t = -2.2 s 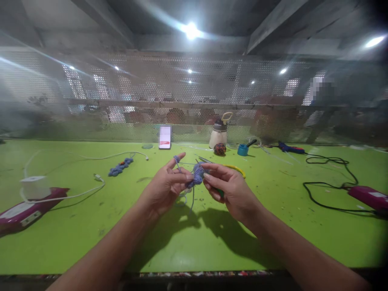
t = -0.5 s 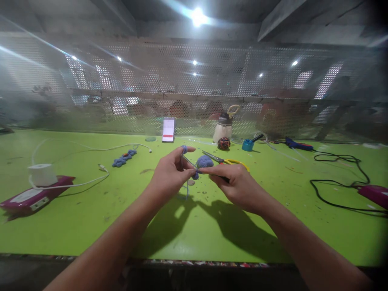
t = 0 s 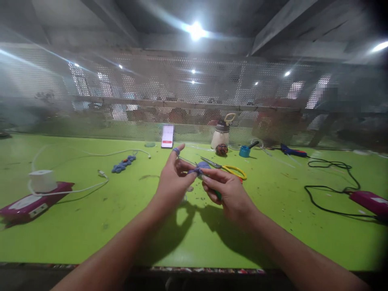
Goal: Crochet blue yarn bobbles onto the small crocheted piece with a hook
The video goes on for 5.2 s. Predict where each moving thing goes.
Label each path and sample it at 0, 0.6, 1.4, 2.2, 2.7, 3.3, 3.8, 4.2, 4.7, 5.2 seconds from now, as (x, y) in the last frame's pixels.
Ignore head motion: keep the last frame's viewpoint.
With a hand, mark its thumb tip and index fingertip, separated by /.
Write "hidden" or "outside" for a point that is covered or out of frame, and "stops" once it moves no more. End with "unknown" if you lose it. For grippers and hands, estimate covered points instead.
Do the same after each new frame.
small blue crocheted piece: (195, 172) (192, 177) (196, 180) (195, 177) (194, 183) (198, 179) (196, 179) (197, 179) (195, 178) (194, 177)
crochet hook with green handle: (207, 183) (203, 177) (205, 177) (204, 178) (205, 178) (210, 184) (207, 176) (210, 174) (214, 174) (214, 173)
left hand: (201, 174)/(185, 146) (195, 174)/(185, 150) (196, 183)/(200, 171) (194, 178)/(200, 166) (199, 179)/(202, 165) (200, 174)/(190, 167) (201, 174)/(181, 149) (202, 173)/(176, 143) (199, 173)/(174, 141) (197, 172)/(175, 140)
right hand: (200, 177)/(197, 172) (209, 180)/(195, 174) (204, 180)/(197, 171) (203, 181)/(196, 171) (202, 182)/(196, 174) (202, 178)/(199, 170) (204, 178)/(199, 167) (208, 177)/(202, 168) (211, 177)/(203, 172) (214, 177)/(205, 173)

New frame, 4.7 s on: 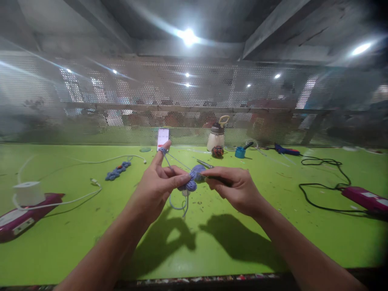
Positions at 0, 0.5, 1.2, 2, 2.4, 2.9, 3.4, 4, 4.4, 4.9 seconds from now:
small blue crocheted piece: (190, 183) (189, 182) (196, 179) (193, 183) (193, 188) (198, 174) (196, 179) (191, 183) (191, 187) (192, 179)
crochet hook with green handle: (209, 178) (209, 177) (208, 180) (208, 182) (204, 185) (211, 186) (207, 176) (203, 180) (205, 184) (203, 181)
left hand: (194, 178)/(168, 146) (192, 177)/(169, 145) (198, 183)/(179, 147) (196, 184)/(179, 154) (196, 190)/(182, 151) (199, 181)/(188, 152) (194, 180)/(187, 159) (192, 178)/(188, 158) (195, 180)/(189, 159) (193, 180)/(196, 156)
right hand: (207, 181)/(199, 177) (209, 181)/(200, 178) (205, 182)/(198, 172) (203, 184)/(195, 171) (200, 190)/(192, 181) (201, 177)/(199, 170) (203, 179)/(196, 164) (207, 187)/(194, 179) (211, 188)/(195, 184) (201, 186)/(191, 178)

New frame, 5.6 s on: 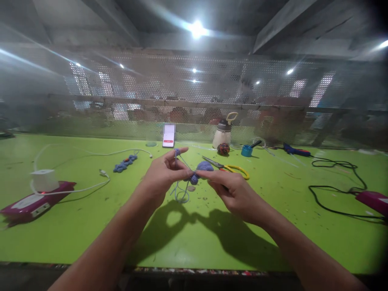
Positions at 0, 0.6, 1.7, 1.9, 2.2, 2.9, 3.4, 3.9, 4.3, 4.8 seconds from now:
crochet hook with green handle: (206, 178) (207, 176) (209, 176) (209, 177) (208, 178) (211, 184) (210, 175) (211, 175) stops
left hand: (198, 172)/(188, 150) (200, 178)/(201, 166) (199, 178)/(181, 146) (199, 180)/(181, 147) (203, 177)/(180, 148) (204, 175)/(183, 143) (199, 173)/(185, 150) (200, 174)/(185, 147) (200, 175)/(184, 147) (199, 173)/(180, 143)
right hand: (212, 183)/(195, 174) (207, 182)/(197, 170) (204, 181)/(196, 171) (203, 181)/(196, 172) (206, 184)/(197, 175) (203, 176)/(203, 172) (205, 178)/(201, 169) (208, 178)/(203, 171) (208, 179)/(203, 174) (210, 179)/(204, 175)

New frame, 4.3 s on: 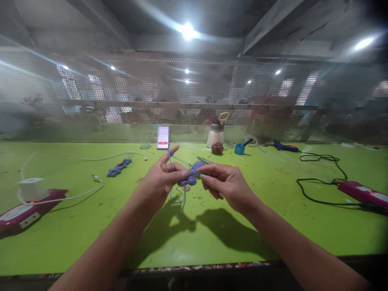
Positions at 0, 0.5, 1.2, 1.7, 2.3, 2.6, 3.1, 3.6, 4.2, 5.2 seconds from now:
left hand: (193, 174)/(178, 149) (192, 173)/(174, 145) (191, 172)/(175, 145) (195, 176)/(185, 148) (196, 177)/(183, 150) (198, 180)/(185, 151) (199, 180)/(183, 151) (199, 179)/(183, 151) (196, 176)/(180, 148) (197, 172)/(174, 146)
right hand: (201, 179)/(197, 174) (203, 178)/(197, 175) (204, 179)/(200, 177) (203, 175)/(201, 175) (200, 176)/(192, 165) stops

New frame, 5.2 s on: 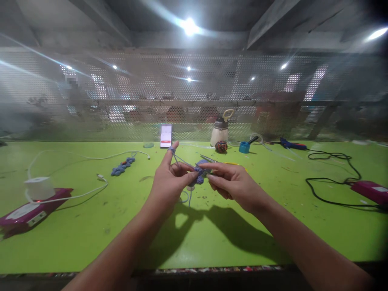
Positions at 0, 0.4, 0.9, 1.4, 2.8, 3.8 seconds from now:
crochet hook with green handle: (209, 173) (210, 169) (212, 169) (212, 174) (214, 177) (217, 181)
left hand: (202, 171)/(177, 145) (190, 164)/(178, 148) (178, 157)/(180, 165) (183, 153)/(181, 136) (198, 178)/(185, 150) (203, 178)/(205, 154)
right hand: (206, 177)/(197, 166) (211, 174)/(202, 164) stops

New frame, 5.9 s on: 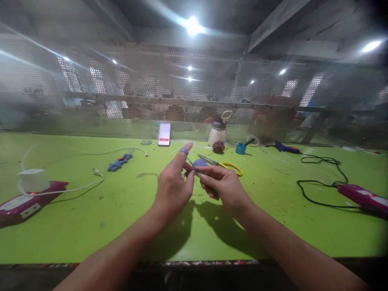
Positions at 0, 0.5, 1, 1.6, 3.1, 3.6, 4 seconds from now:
small blue crocheted piece: (195, 172) (193, 173) (187, 175) (193, 177) (197, 180) (196, 181) (195, 184)
left hand: (195, 171)/(191, 145) (195, 171)/(183, 148) (190, 167)/(186, 150) (197, 176)/(201, 158) (199, 180)/(193, 152) (198, 182)/(187, 147) (197, 183)/(185, 143)
right hand: (199, 175)/(195, 171) (203, 176)/(194, 172) (207, 177)/(192, 172) (203, 177)/(196, 168) (205, 179)/(195, 172) (206, 181)/(195, 174) (207, 184)/(195, 177)

